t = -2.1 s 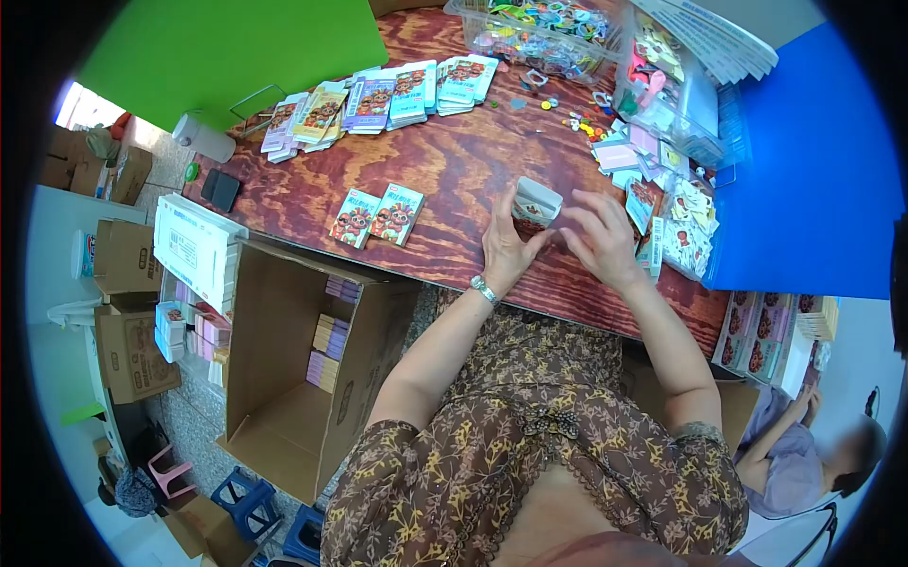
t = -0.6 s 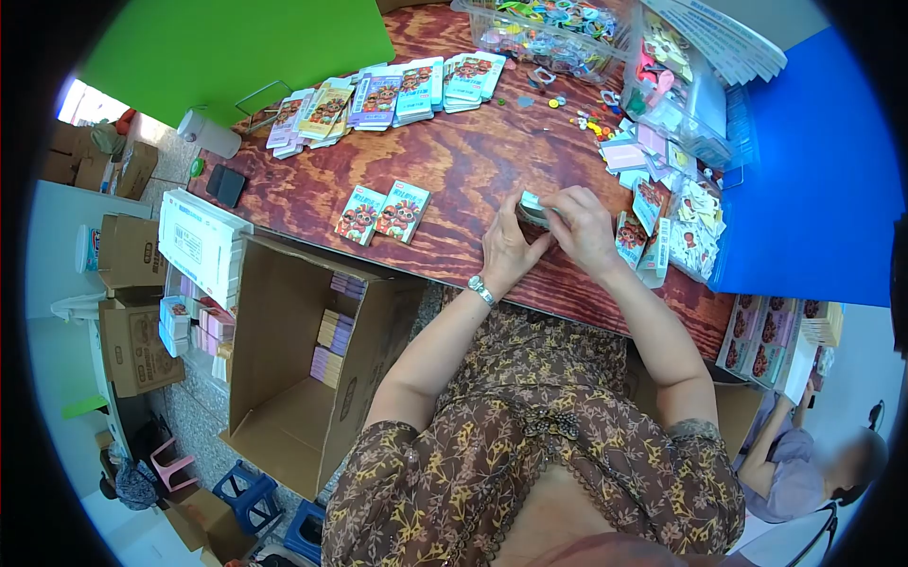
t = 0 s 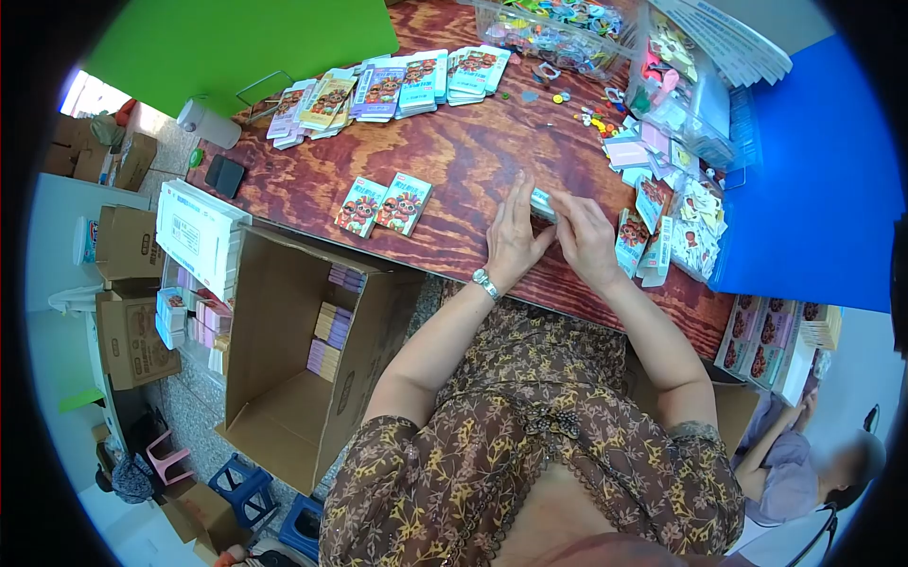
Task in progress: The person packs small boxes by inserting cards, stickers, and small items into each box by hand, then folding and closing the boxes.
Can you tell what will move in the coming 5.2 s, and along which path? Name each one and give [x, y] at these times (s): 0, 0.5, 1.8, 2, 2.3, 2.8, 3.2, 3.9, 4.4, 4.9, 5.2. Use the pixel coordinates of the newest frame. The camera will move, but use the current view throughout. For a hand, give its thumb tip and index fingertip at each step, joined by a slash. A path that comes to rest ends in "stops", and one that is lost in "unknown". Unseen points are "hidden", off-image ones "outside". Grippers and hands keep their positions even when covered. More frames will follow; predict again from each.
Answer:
small teal printed box: [542, 207] [546, 210] [434, 201] [406, 207] [417, 228] [375, 205] [362, 213] stops
small teal printed box: [360, 206] [360, 206] [365, 203] [366, 201] [367, 199] [349, 195] [332, 193] [325, 201] stops
small teal printed box: [404, 203] [404, 203] [404, 203] [388, 207] [394, 218] [362, 200] [345, 202] [338, 205] stops
small teal printed box: [653, 201] [653, 201] [653, 201] [653, 201] [653, 201] hidden hidden [561, 220] [531, 226] [542, 215] [538, 214]
pink card: [627, 153] [627, 153] [627, 153] [627, 153] [627, 153] [627, 153] [627, 153] [627, 153] [626, 152] [609, 164] [564, 205]
left hand: [549, 228]/[528, 176] [546, 231]/[534, 181] [367, 199]/[340, 181] [375, 212]/[348, 193] [371, 206]/[353, 182] [376, 234]/[345, 185] [361, 231]/[326, 178] [562, 251]/[548, 180] [560, 247]/[528, 198] [560, 239]/[526, 200] [559, 236]/[527, 195]
right hand: [560, 217]/[556, 196] [548, 223]/[550, 191] [459, 181]/[444, 167] [406, 206]/[417, 167] [419, 237]/[412, 181] [434, 232]/[418, 181] [629, 215]/[632, 178] [580, 210]/[576, 199] [643, 161]/[641, 133] [647, 164]/[643, 151] [604, 206]/[586, 192]

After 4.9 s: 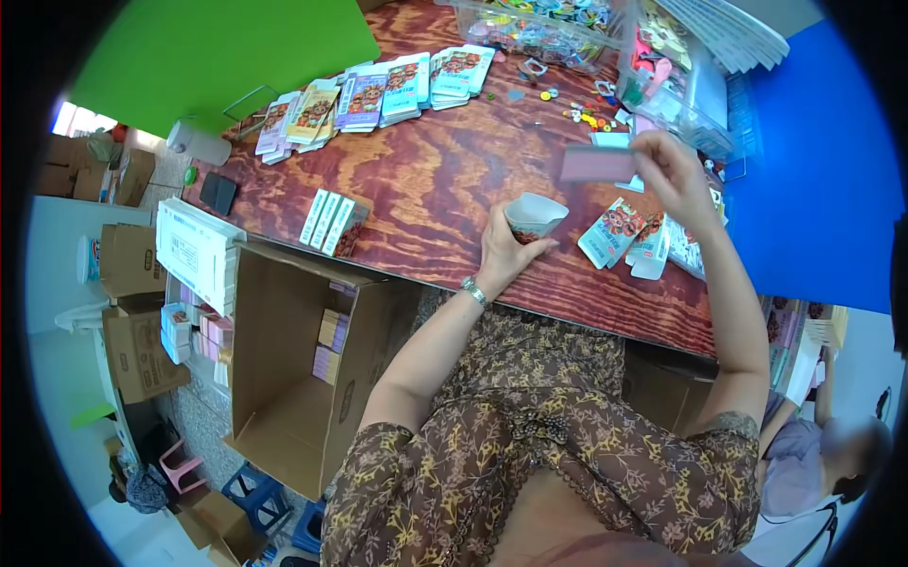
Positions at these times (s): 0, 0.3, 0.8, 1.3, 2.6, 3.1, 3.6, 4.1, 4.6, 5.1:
small teal printed box: [533, 218] [529, 217] [530, 209] [518, 210] [525, 199] [523, 201] [518, 205] [517, 199] [511, 205] [509, 208]
pink card: [597, 164] [548, 213] [526, 208] [512, 206] [520, 197] [521, 198] [522, 199] [523, 200] [517, 204] [515, 205]
small plastic ring trinket: [533, 67] [533, 67] [533, 67] [529, 69] [515, 181] [508, 188] [509, 203] [507, 197] hidden hidden
small white sticker: hidden hidden hidden hidden hidden hidden hidden hidden [695, 226] [674, 224]
left hand: [552, 243]/[515, 205] [550, 240]/[515, 200] [538, 223]/[506, 187] [537, 222]/[493, 182] [537, 221]/[501, 184] [534, 223]/[498, 182] [534, 227]/[499, 186] [541, 220]/[500, 176] [538, 228]/[498, 180] [536, 231]/[496, 182]
right hand: [637, 164]/[632, 149] [592, 211]/[571, 198] [547, 187]/[540, 173] [530, 74]/[534, 67] [538, 201]/[513, 179] [519, 197]/[512, 182] [520, 199]/[523, 191] [558, 190]/[559, 168] [689, 233]/[698, 223] [670, 238]/[675, 230]

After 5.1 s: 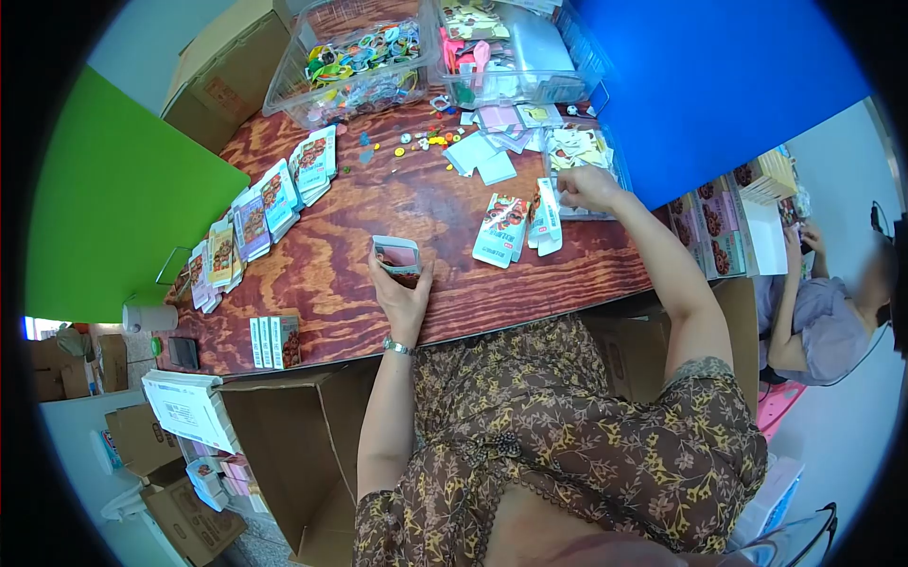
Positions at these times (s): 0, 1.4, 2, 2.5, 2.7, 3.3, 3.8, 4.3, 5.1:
small white sticker: [560, 186] [391, 250] hidden hidden hidden hidden hidden hidden hidden
left hand: [430, 266]/[374, 245] [433, 263]/[380, 240] [432, 266]/[373, 244] [430, 272]/[367, 255] [414, 280]/[369, 265] [423, 281]/[376, 263] [403, 289]/[383, 269] [396, 284]/[385, 273] [395, 284]/[377, 271]
right hand: [563, 200]/[565, 190] [397, 245]/[397, 233] [407, 253]/[382, 246] [422, 267]/[404, 253] [423, 272]/[404, 257] [415, 280]/[404, 263] [416, 261]/[397, 247] [413, 265]/[402, 262] [410, 277]/[397, 274]

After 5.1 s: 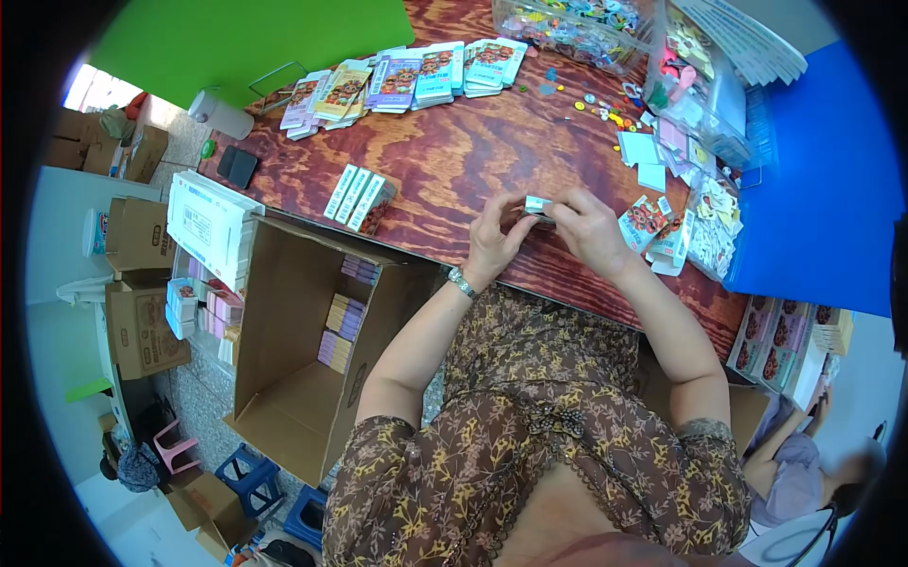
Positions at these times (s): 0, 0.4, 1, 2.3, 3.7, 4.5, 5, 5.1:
small teal printed box: [538, 208] [546, 211] [541, 212] [542, 212] [453, 199] [393, 213] stops
small teal printed box: [643, 223] [643, 223] [643, 223] [643, 223] [643, 223] [623, 230] [603, 240] [601, 232]
left hand: [529, 217]/[521, 195] [532, 217]/[531, 205] [534, 220]/[532, 206] [529, 222]/[530, 207] [457, 231]/[432, 181] [472, 231]/[460, 192] [582, 296]/[580, 189] [583, 287]/[576, 191]
right hand: [557, 221]/[548, 211] [563, 225]/[550, 201] [568, 227]/[553, 203] [555, 220]/[547, 190] [549, 242]/[548, 191] [624, 229]/[620, 214] [594, 232]/[589, 219] [586, 225]/[581, 212]

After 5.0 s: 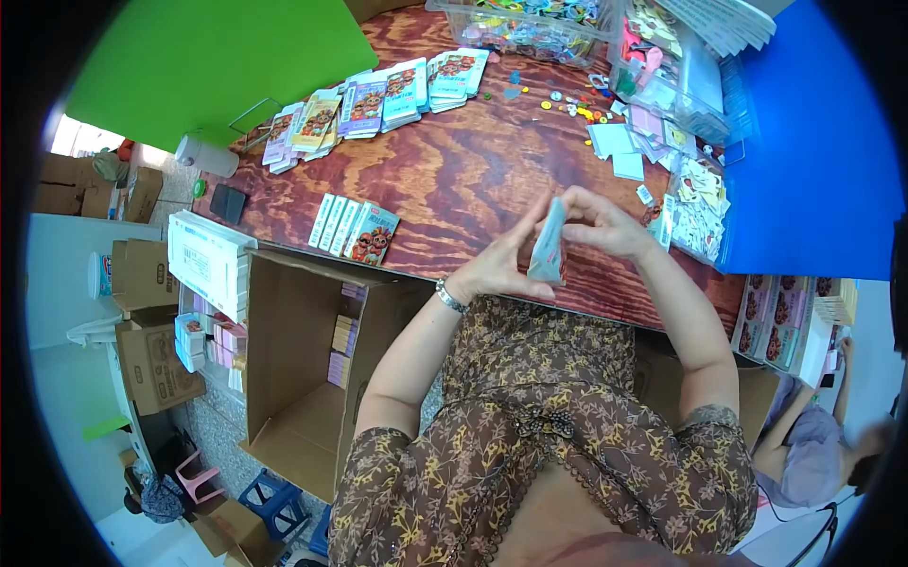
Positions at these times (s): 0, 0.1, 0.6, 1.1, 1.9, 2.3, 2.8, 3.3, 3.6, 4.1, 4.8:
small teal printed box: [548, 244] [545, 237] [542, 218] [541, 220] [527, 215] [528, 216] [533, 218] [531, 218] stops
light blue card: [611, 139] [611, 139] [604, 140] [607, 142] [547, 196] [543, 201] [539, 208] [533, 220] stops
left hand: [556, 298]/[545, 190] [556, 289]/[544, 192] [557, 242]/[528, 203] [557, 241]/[525, 206] [550, 235]/[517, 213] [553, 240]/[517, 210] [549, 238]/[512, 206] [543, 235]/[510, 200] [531, 239]/[498, 195] [534, 242]/[502, 196] [535, 240]/[505, 195]
right hand: [563, 232]/[556, 219] [555, 226]/[549, 214] [604, 152]/[593, 119] [609, 152]/[600, 125] [587, 187]/[579, 178] [580, 187]/[567, 176] [580, 200]/[564, 187] [571, 145]/[566, 124] [566, 93]/[579, 77] [494, 73]/[494, 56] [517, 103]/[526, 87]

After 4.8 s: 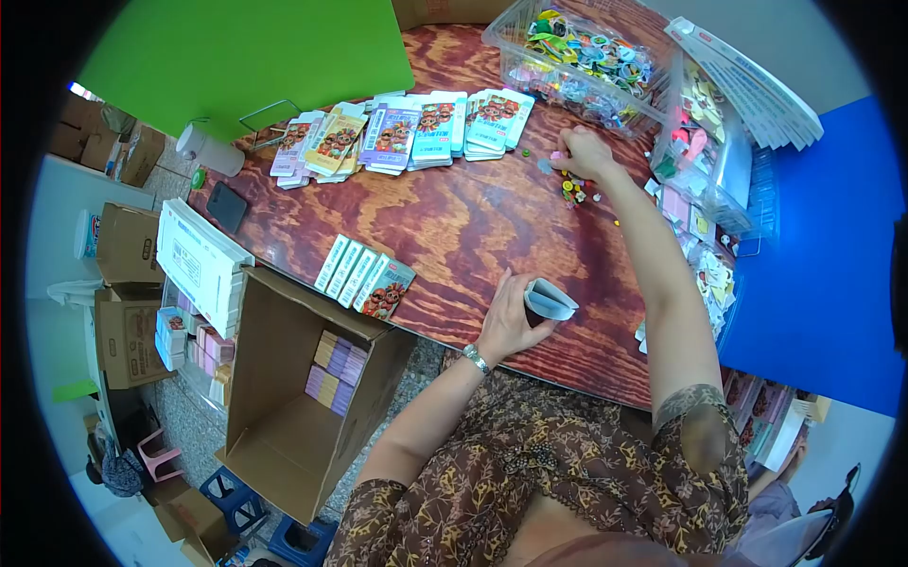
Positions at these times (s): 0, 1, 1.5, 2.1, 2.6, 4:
small blue trinket: hidden [576, 161] [576, 159] [543, 295] hidden hidden
right hand: [553, 163]/[565, 148] [575, 156]/[586, 146] [568, 159]/[580, 148] [549, 301]/[542, 277] [653, 270]/[652, 250] [691, 316]/[691, 303]

